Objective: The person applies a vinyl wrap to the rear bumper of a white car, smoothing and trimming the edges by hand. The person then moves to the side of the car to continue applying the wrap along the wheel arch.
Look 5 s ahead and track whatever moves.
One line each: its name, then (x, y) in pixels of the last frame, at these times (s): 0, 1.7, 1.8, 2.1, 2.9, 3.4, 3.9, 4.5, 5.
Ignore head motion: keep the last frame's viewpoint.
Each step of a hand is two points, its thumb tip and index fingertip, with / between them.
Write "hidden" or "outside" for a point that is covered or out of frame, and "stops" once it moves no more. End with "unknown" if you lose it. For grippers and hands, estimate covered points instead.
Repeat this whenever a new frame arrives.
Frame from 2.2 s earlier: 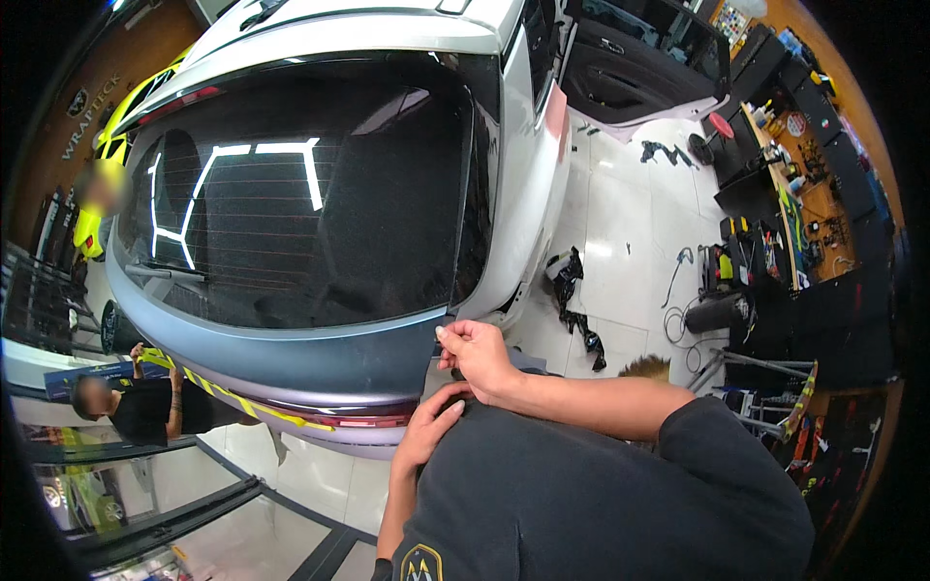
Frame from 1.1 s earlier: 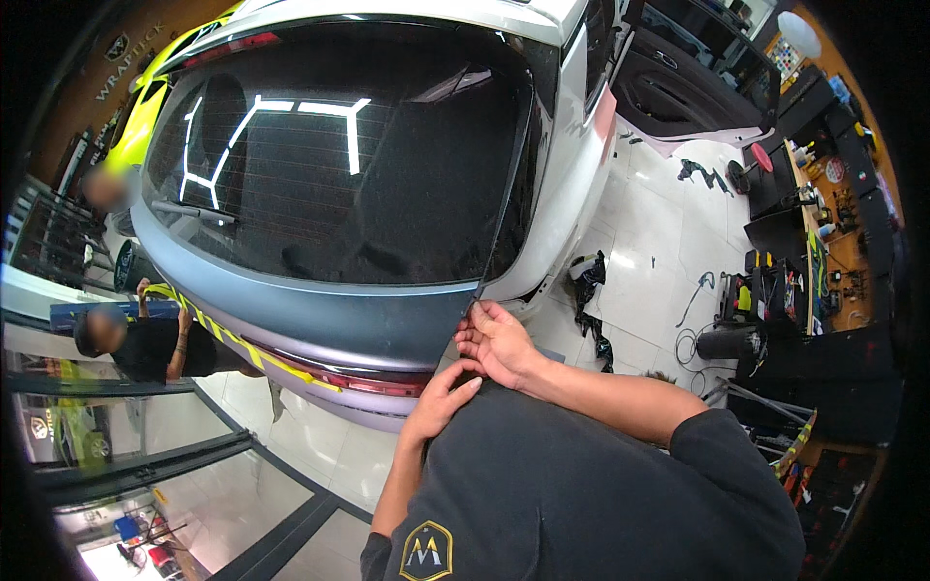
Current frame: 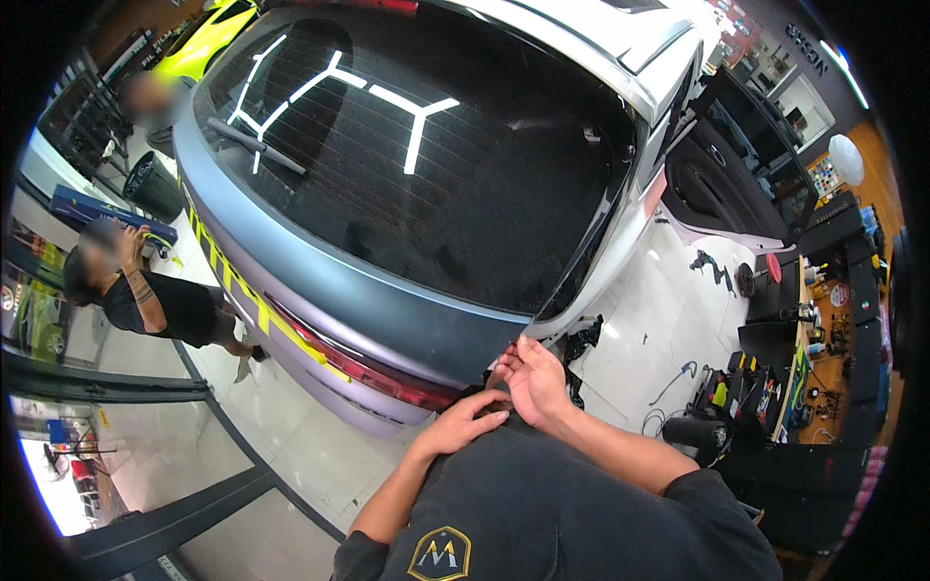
left hand: (505, 417)/(511, 403) (501, 410)/(508, 395) (501, 409)/(509, 394) (508, 407)/(513, 389) (515, 408)/(509, 389) (513, 407)/(508, 388) (516, 415)/(515, 398) (500, 410)/(505, 395) (488, 412)/(492, 389)

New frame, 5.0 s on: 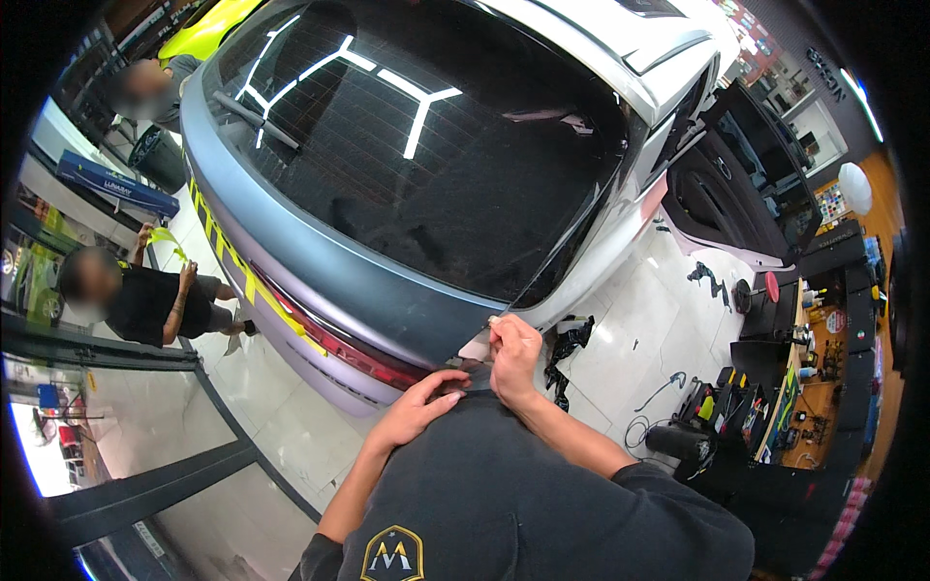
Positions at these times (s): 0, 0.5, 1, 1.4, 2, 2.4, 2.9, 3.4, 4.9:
small metal razor blade: (491, 322) (485, 325) (485, 327) (494, 350) (473, 321) (476, 322) (498, 332) (531, 316) (529, 319)
piece of blue-gray vinyl film: hidden hidden hidden (517, 293) (517, 293) (517, 293) (506, 276) (521, 281) (490, 284)
left hand: (458, 398)/(465, 376) (478, 399)/(486, 382) (471, 382)/(469, 365) (475, 352)/(461, 324) (470, 359)/(460, 325) (464, 358)/(462, 325) (483, 330)/(490, 308) (472, 313)/(485, 304) (427, 300)/(422, 303)
right hand: (495, 319)/(494, 341) (494, 324)/(490, 351) (487, 324)/(489, 347) (499, 341)/(504, 368) (478, 317)/(477, 344) (486, 316)/(487, 338) (504, 324)/(508, 354) (533, 310)/(534, 335) (543, 321)/(540, 328)

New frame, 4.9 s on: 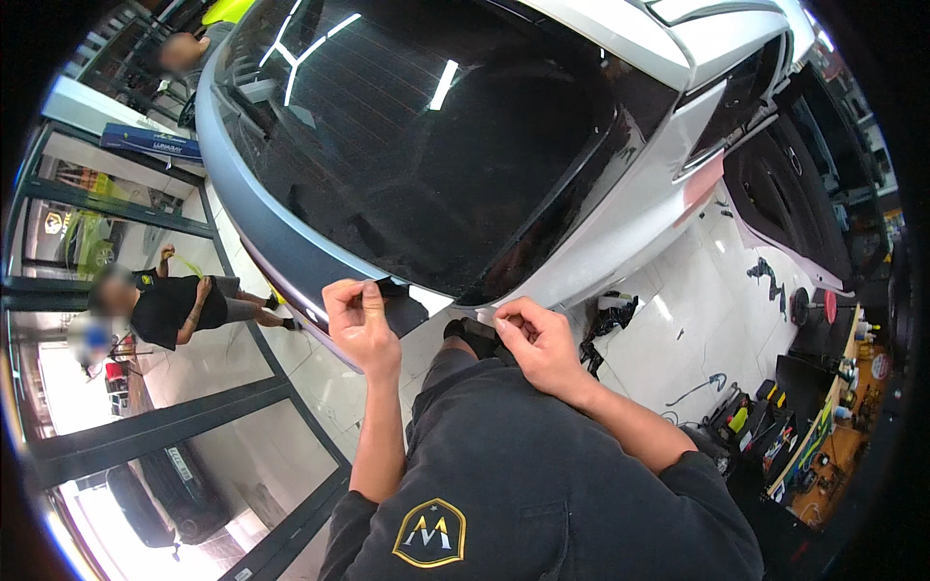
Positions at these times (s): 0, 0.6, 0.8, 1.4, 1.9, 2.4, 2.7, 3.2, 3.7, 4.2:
small metal razor blade: (485, 315) (461, 307) (467, 322) (484, 342) (454, 312) (446, 307) (457, 301) (465, 299) (453, 301) (454, 304)
piece of blue-gray vinyl film: (389, 288) (425, 295) (421, 296) (409, 300) (399, 304) (406, 307) (411, 320) (419, 318) (427, 316) hidden
left hand: (369, 286)/(364, 289) (453, 305)/(450, 291) (456, 299)/(453, 292) (454, 303)/(453, 296) (431, 326)/(425, 322) (429, 324)/(422, 317) (440, 309)/(435, 299) (452, 303)/(451, 294) (443, 308)/(435, 298) (445, 305)/(442, 297)
right hand: (500, 320)/(499, 325) (470, 312)/(470, 315) (474, 322)/(470, 326) (489, 340)/(482, 346) (462, 308)/(457, 305) (453, 300)/(446, 303) (464, 298)/(458, 296) (467, 300)/(459, 298) (460, 302)/(453, 305) (461, 303)/(452, 305)

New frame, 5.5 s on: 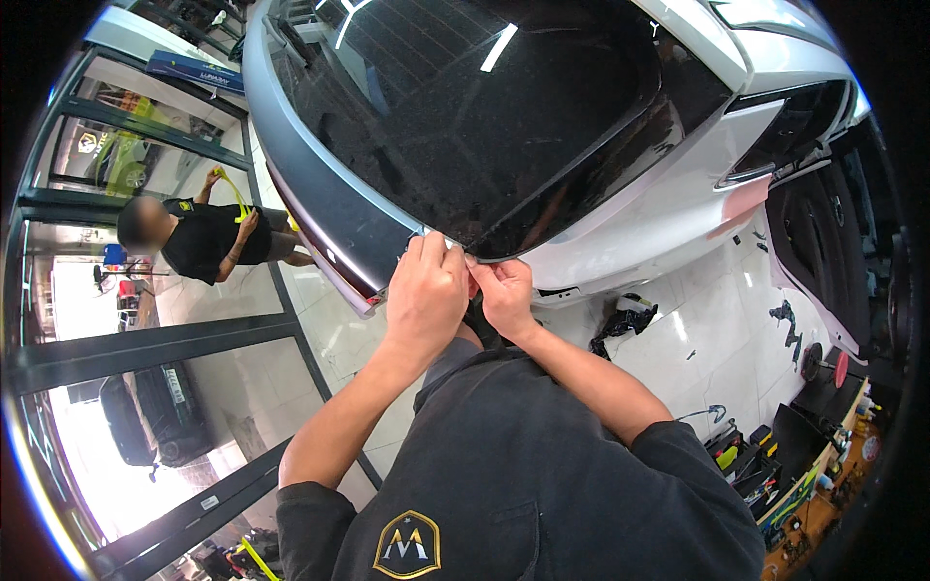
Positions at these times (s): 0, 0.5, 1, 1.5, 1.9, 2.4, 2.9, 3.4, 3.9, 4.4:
piece of blue-gray vinyl film: (426, 232) (438, 240) (451, 248) (449, 248) (447, 248) (445, 248) (447, 255) (450, 262) stops
left hand: (460, 268)/(458, 256) (459, 258)/(452, 260) (465, 258)/(455, 241) (455, 250)/(454, 242) (452, 247)/(457, 243) (450, 255)/(452, 237) (456, 266)/(461, 250) (449, 266)/(462, 246) (453, 253)/(461, 244) (441, 254)/(460, 246)

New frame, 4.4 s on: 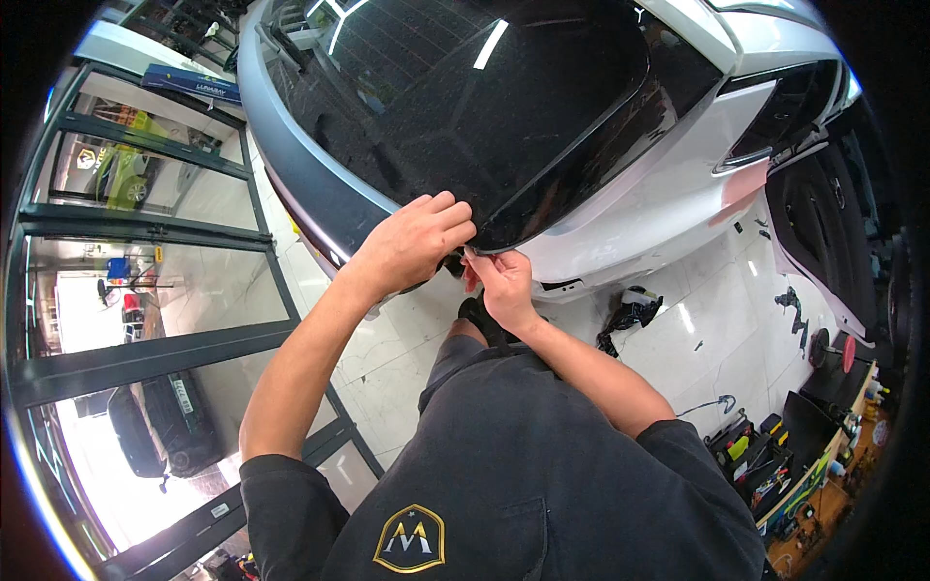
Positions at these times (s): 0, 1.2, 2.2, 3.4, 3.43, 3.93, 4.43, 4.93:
piece of blue-gray vinyl film: (452, 261) (418, 247) (430, 238) (458, 249) (460, 249) (433, 239) (264, 261) (367, 336)
left hand: (442, 247)/(460, 238) (451, 326)/(449, 319) (429, 232)/(409, 234) (448, 225)/(424, 248) (456, 226)/(435, 246) (423, 210)/(429, 231) (244, 241)/(263, 263) (351, 344)/(355, 348)
right hand: (472, 252)/(464, 257) (472, 252)/(466, 258) (469, 238)/(445, 253) (473, 235)/(451, 242) (473, 234)/(451, 241) (481, 233)/(457, 241) (482, 235)/(461, 253) (460, 247)/(448, 273)

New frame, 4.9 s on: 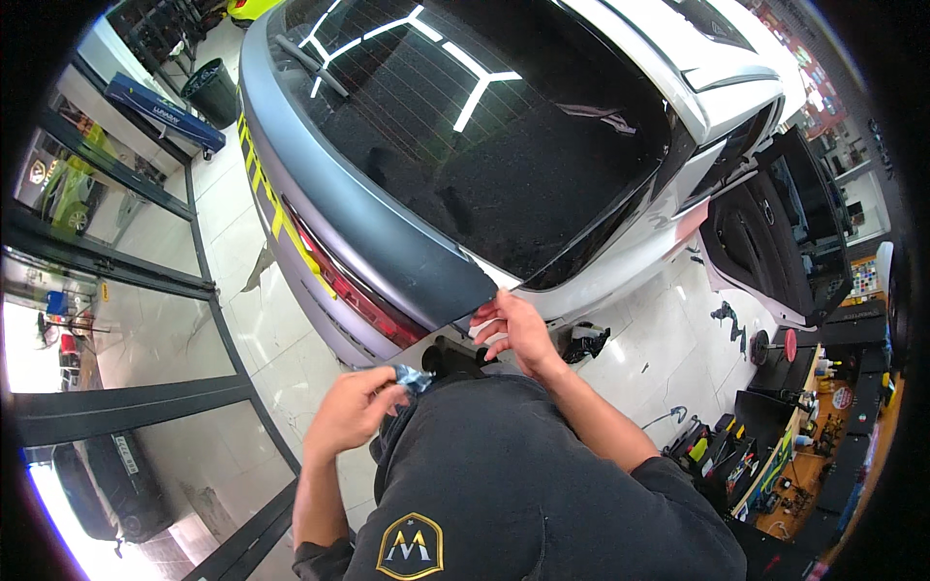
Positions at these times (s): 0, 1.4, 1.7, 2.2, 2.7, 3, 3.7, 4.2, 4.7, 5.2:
small metal razor blade: hidden (519, 322) (519, 310) (515, 308) (484, 303) (493, 297) (462, 320) (479, 322) (483, 325) (509, 345)
left hand: (407, 388)/(405, 393) (478, 309)/(486, 304) (474, 307)/(482, 307) (476, 309)/(481, 312) (458, 339)/(464, 340) (453, 350)/(456, 350) (417, 342)/(420, 339) (475, 273)/(480, 258) (476, 275)/(477, 265) (472, 362)/(470, 352)
right hand: (502, 289)/(481, 314) (524, 328)/(521, 342) (533, 318)/(529, 333) (521, 326)/(520, 339) (490, 300)/(487, 312) (497, 298)/(496, 313) (470, 315)/(475, 323) (487, 327)/(483, 329) (490, 327)/(487, 331) (516, 340)/(511, 344)

